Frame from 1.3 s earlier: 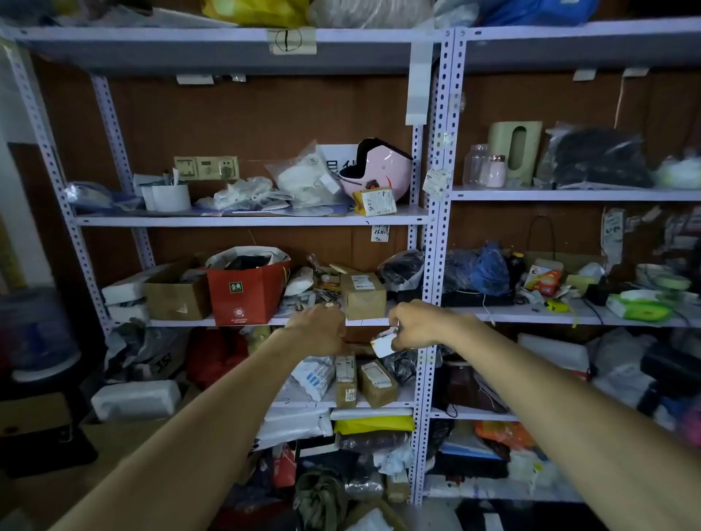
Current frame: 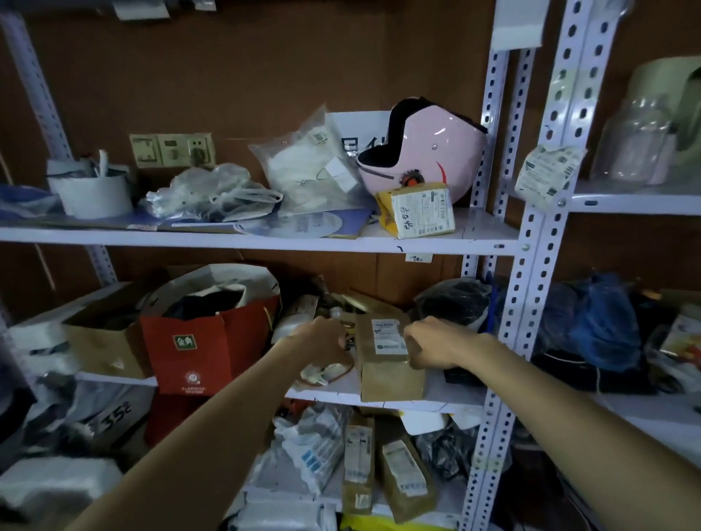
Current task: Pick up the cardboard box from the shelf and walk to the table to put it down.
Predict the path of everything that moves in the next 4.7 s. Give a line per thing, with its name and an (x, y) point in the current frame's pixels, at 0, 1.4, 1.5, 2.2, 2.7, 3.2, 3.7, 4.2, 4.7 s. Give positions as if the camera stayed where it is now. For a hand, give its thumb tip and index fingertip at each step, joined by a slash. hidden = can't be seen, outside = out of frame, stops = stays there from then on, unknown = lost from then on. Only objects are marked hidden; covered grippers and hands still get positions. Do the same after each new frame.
brown cardboard box with white label: (389, 356) (380, 348) (380, 348) (593, 507) hidden hidden hidden hidden hidden
left hand: (353, 361)/(343, 352) (380, 360)/(352, 337) (375, 362)/(354, 337) outside/(549, 440) unknown
right hand: (413, 363)/(412, 350) (385, 367)/(398, 344) (384, 366)/(401, 342) outside/(653, 530) unknown

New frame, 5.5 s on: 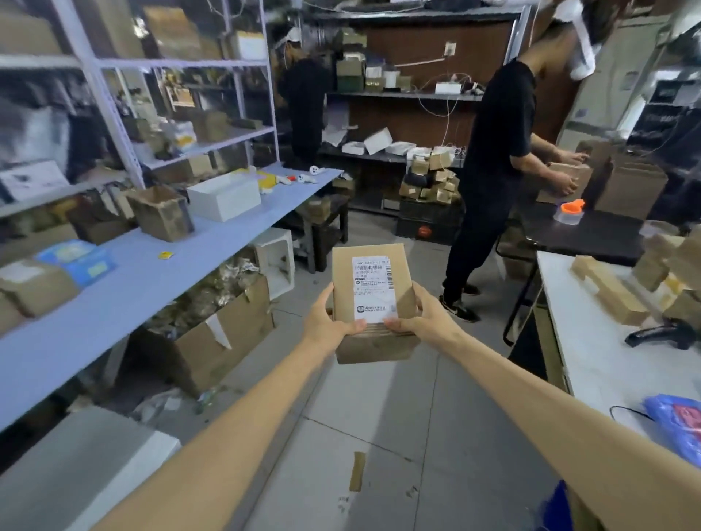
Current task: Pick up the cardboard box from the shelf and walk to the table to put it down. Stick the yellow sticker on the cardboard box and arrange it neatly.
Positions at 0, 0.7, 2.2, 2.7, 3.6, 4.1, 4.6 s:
brown cardboard box with white label: (373, 300) (238, 236) (108, 258) (113, 257) (114, 257) (113, 257) (110, 250)
yellow fragile sticker: (165, 255) (165, 255) (165, 255) (165, 255) (164, 253) (164, 256) (111, 232)
left hand: (367, 324)/(332, 281) (239, 253)/(210, 239) (119, 270)/(86, 273) (118, 265)/(90, 270) (116, 265)/(89, 271) (115, 264)/(89, 271) (100, 230)/(97, 231)
right hand: (383, 321)/(393, 289) (251, 248)/(247, 229) (130, 259)/(122, 251) (132, 259)/(127, 252) (170, 258)/(165, 258) (175, 255)/(168, 251) (106, 230)/(108, 230)

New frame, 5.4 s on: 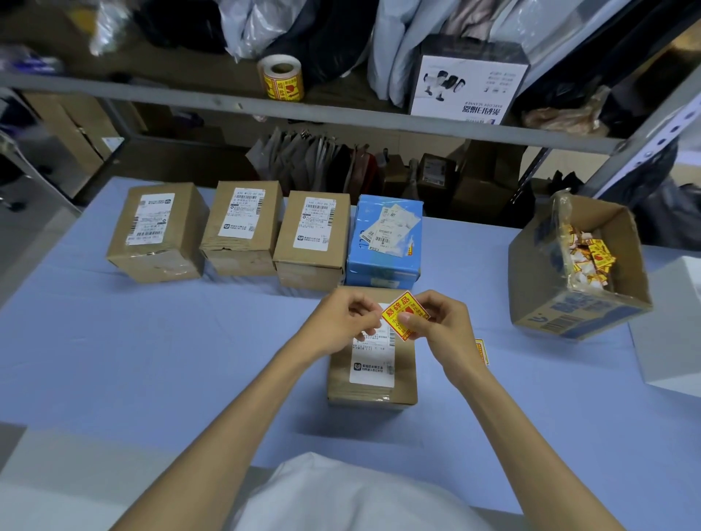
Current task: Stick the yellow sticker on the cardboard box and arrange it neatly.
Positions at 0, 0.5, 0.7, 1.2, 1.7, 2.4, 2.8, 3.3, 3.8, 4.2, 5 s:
yellow fragile sticker: (404, 314) (399, 313) (396, 311) (402, 317) (403, 318) (382, 325) (381, 326) (378, 319) (380, 310) (386, 303) (389, 311)
white sticker backing paper: hidden hidden hidden hidden hidden hidden hidden hidden (358, 308) (332, 300) hidden
left hand: (380, 314)/(383, 316) (379, 311)/(382, 315) (380, 311)/(383, 314) (382, 311)/(385, 313) (383, 314)/(387, 319) (378, 313)/(381, 316) (380, 315)/(380, 318) (378, 304)/(373, 317) (346, 292)/(349, 303) (325, 296)/(338, 305) (406, 315)/(390, 305)
right hand: (398, 313)/(401, 307) (404, 303)/(422, 286) (394, 311)/(395, 309) (398, 306)/(398, 294) (397, 307)/(402, 292) (388, 315)/(380, 317) (384, 316)/(380, 319) (387, 310)/(382, 315) (396, 306)/(390, 310) (407, 301)/(401, 306) (405, 309)/(400, 313)

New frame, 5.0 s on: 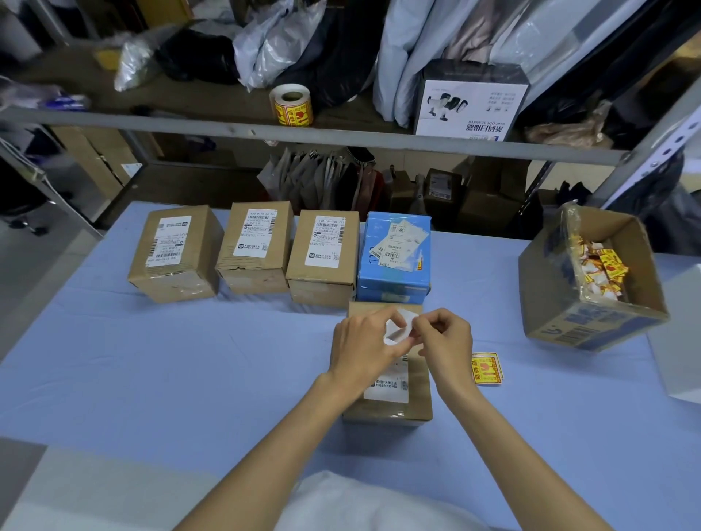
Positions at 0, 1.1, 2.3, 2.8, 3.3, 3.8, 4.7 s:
yellow fragile sticker: (401, 326) (406, 329) (404, 354) stops
left hand: (418, 330)/(402, 320) (346, 333)/(359, 322) (394, 349)/(389, 349) (393, 354)/(374, 341) (392, 356)/(373, 341) (394, 356)/(382, 343) (390, 357)/(389, 345)
right hand: (417, 324)/(412, 328) (423, 331)/(420, 331) (416, 351)/(417, 353) (416, 353)/(431, 344) (418, 358)/(427, 352) (420, 351)/(433, 347) (412, 355)/(410, 352)

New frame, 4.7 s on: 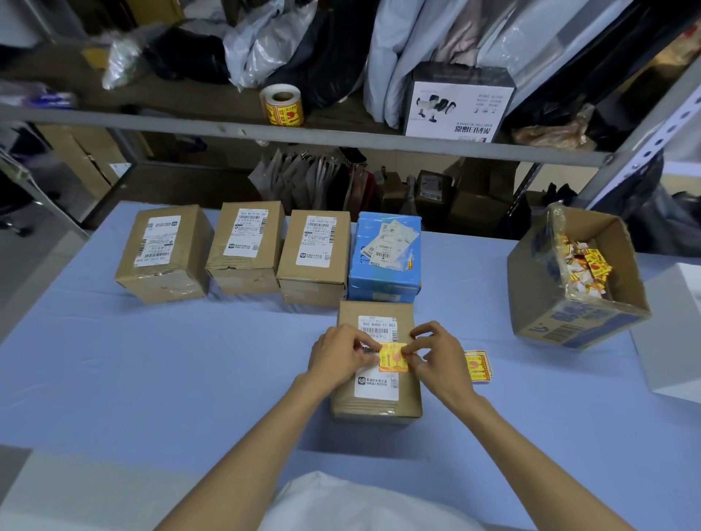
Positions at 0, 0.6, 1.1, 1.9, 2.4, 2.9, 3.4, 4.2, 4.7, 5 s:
brown cardboard box with white label: (377, 361) (377, 363) (382, 361) (473, 257) (466, 259) stops
yellow fragile sticker: (393, 357) (393, 357) (398, 358) (491, 250) (483, 253) stops
white sticker backing paper: hidden hidden hidden hidden hidden (430, 233) (411, 254) (413, 244) (432, 264) (497, 263)
left hand: (381, 355)/(379, 343) (359, 346)/(336, 331) (363, 356)/(342, 337) (456, 259)/(446, 245) (450, 250)/(445, 246) (431, 239)/(448, 229) (406, 247)/(410, 252) (417, 242)/(419, 235) (433, 274)/(431, 262) (461, 285)/(467, 272)
right hand: (403, 353)/(400, 350) (401, 346)/(417, 337) (405, 355)/(413, 347) (500, 262)/(504, 251) (496, 261)/(490, 255) (441, 236)/(430, 227) (416, 243)/(412, 240) (421, 237)/(421, 233) (430, 272)/(433, 257) (513, 263)/(513, 257)

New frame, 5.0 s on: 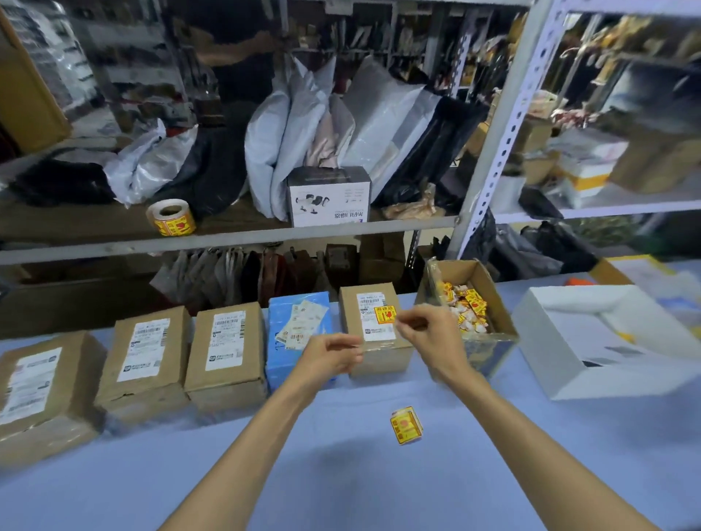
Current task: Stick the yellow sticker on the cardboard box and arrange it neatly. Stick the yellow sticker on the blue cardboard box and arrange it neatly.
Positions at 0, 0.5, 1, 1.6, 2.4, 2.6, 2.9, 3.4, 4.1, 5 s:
blue cardboard box: (298, 334) (298, 334) (300, 331) (307, 385) (324, 458) (324, 456) (324, 454) (323, 456) (321, 470) (321, 470)
white sticker backing paper: (386, 327) (459, 304) hidden hidden hidden hidden hidden hidden hidden hidden
yellow fragile sticker: (405, 425) (405, 425) (405, 425) (405, 425) (405, 425) (405, 425) (401, 423) (400, 416) (331, 418) (336, 409)
left hand: (360, 356)/(363, 342) (363, 332)/(370, 328) (287, 357)/(278, 335) (298, 387)/(276, 386) (302, 466)/(282, 446) (300, 462)/(280, 444) (299, 462)/(279, 444) (301, 453)/(280, 421) (324, 414)/(322, 407) (315, 417)/(318, 421)
right hand: (397, 325)/(396, 320) (454, 304)/(450, 301) (326, 344)/(325, 334) (316, 396)/(338, 369) (339, 463)/(356, 434) (387, 424)/(390, 424) (399, 445)/(412, 435) (393, 415)/(397, 415) (334, 418)/(341, 414) (341, 404)/(345, 398)

